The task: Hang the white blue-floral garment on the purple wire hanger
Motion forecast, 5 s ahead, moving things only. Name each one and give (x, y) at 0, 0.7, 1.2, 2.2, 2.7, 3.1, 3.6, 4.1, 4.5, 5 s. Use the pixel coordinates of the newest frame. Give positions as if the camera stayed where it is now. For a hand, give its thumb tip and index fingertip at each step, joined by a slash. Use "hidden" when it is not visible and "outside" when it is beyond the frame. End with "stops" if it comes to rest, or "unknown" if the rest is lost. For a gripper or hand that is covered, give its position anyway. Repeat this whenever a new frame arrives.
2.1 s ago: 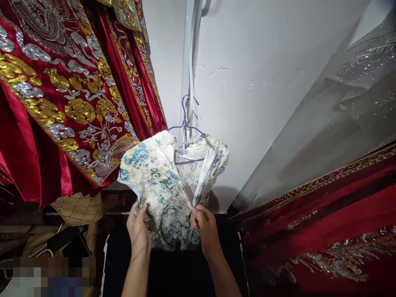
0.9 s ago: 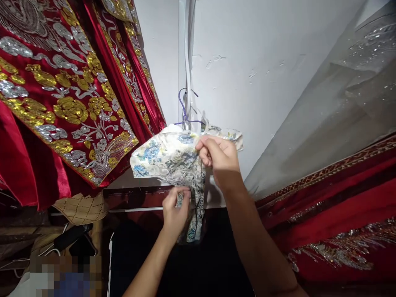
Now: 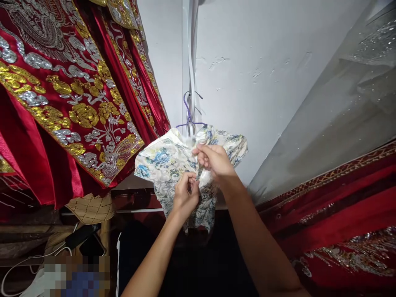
white blue-floral garment: (186, 169) (187, 178) (196, 173) (182, 225) (190, 207) (180, 201) (185, 195) (184, 196) (188, 183) (198, 188)
purple wire hanger: (190, 127) (190, 127) (190, 127) (190, 127) (190, 127) (190, 127) (190, 127) (189, 136) (191, 132) (190, 128)
left hand: (199, 182)/(199, 180) (173, 131)/(177, 133) (155, 186)/(153, 186) (182, 194)/(185, 187) (176, 217)/(168, 230) (152, 201)/(152, 203) (150, 179)/(151, 184) (155, 145)/(162, 137) (157, 141)/(163, 138) (150, 134)/(151, 130)
right hand: (197, 143)/(195, 153) (188, 153)/(188, 164) (189, 185)/(184, 196) (181, 209)/(178, 203) (204, 184)/(202, 182) (203, 172)/(205, 171) (215, 158)/(218, 162) (210, 163)/(213, 166) (232, 154)/(242, 137) (234, 151)/(233, 153)

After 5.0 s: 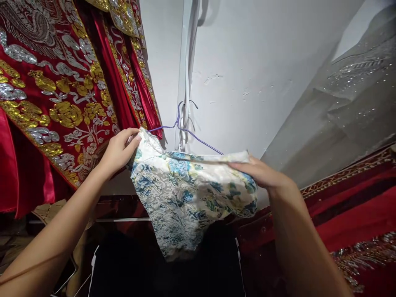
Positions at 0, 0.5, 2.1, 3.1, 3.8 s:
white blue-floral garment: (186, 198) (184, 194) (175, 191) (171, 194) (189, 188)
purple wire hanger: (181, 137) (180, 133) (199, 129) (186, 139) (186, 139)
left hand: (140, 138)/(142, 134) (148, 143)/(145, 150) (131, 181)/(146, 179) (166, 220)/(163, 209) (184, 223)/(186, 225)

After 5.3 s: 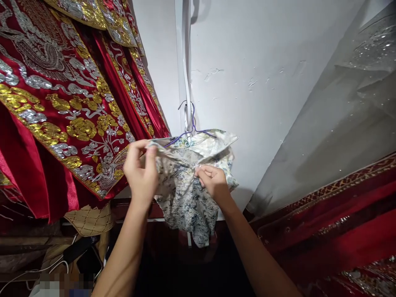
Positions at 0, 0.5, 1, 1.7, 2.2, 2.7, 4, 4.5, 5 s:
white blue-floral garment: (189, 183) (197, 188) (208, 234) (194, 208) (190, 202) (183, 207) (193, 201) (209, 192) (219, 215)
left hand: (152, 148)/(151, 148) (161, 196)/(163, 196) (206, 216)/(208, 216) (178, 212)/(182, 207) (172, 210)/(166, 216) (157, 201)/(157, 201) (164, 147)/(169, 144) (174, 138)/(177, 138) (167, 147)/(173, 136)
right hand: (195, 168)/(195, 177) (216, 204)/(213, 211) (217, 208)/(196, 212) (199, 167)/(193, 161) (207, 153)/(201, 150) (215, 163)/(214, 168) (238, 163)/(254, 139) unknown

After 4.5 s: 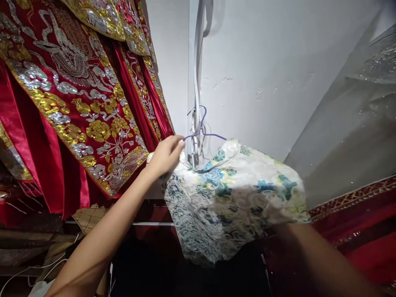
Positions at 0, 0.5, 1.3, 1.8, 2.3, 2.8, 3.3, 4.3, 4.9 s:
white blue-floral garment: (217, 198) (230, 221) (158, 245) (191, 196) (183, 201) (186, 199) (200, 194) (191, 192) (195, 187)
purple wire hanger: (202, 139) (208, 142) (164, 177) (199, 135) (196, 144) stops
left hand: (183, 143)/(185, 143) (178, 152)/(183, 142) (163, 150)/(162, 181) (154, 189)/(163, 185) (178, 229)/(180, 215) (186, 231)/(185, 218) (184, 230)/(180, 222) (202, 227)/(204, 234) (174, 158)/(176, 159)

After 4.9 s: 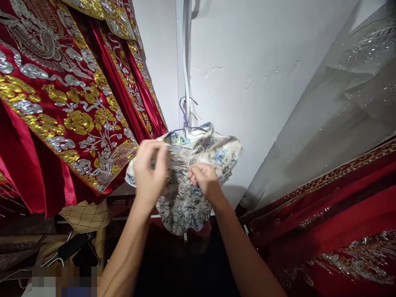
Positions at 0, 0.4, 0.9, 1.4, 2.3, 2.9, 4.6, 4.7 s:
white blue-floral garment: (186, 177) (194, 184) (186, 197) (195, 204) (196, 221) (179, 200) (192, 185) (191, 186)
left hand: (163, 148)/(165, 149) (137, 189)/(140, 185) (156, 203)/(158, 209) (200, 231)/(204, 244) (169, 220)/(163, 224) (143, 182)/(149, 183) (150, 139)/(145, 150) (147, 141)/(143, 152)
right hand: (192, 169)/(192, 179) (188, 213)/(187, 229) (180, 224)/(181, 236) (190, 214)/(184, 214) (210, 194)/(199, 188) (212, 159)/(210, 163) unknown

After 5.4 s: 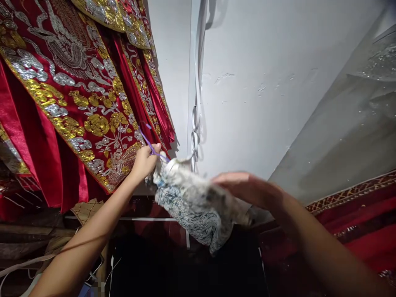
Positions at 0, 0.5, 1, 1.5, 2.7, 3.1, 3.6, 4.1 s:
white blue-floral garment: (198, 205) (175, 253) (190, 196) (196, 196) (181, 194) (179, 192) (202, 189) (201, 190)
purple wire hanger: (155, 150) (179, 198) (211, 135) (198, 142) stops
left hand: (162, 146)/(161, 157) (207, 171)/(217, 173) unknown
right hand: (240, 174)/(206, 184) (189, 189)/(194, 164) (228, 168)/(243, 140) (222, 185)/(226, 157) (206, 215)/(204, 224) (221, 221)/(220, 220) (209, 226)/(208, 226) (210, 203)/(209, 206)

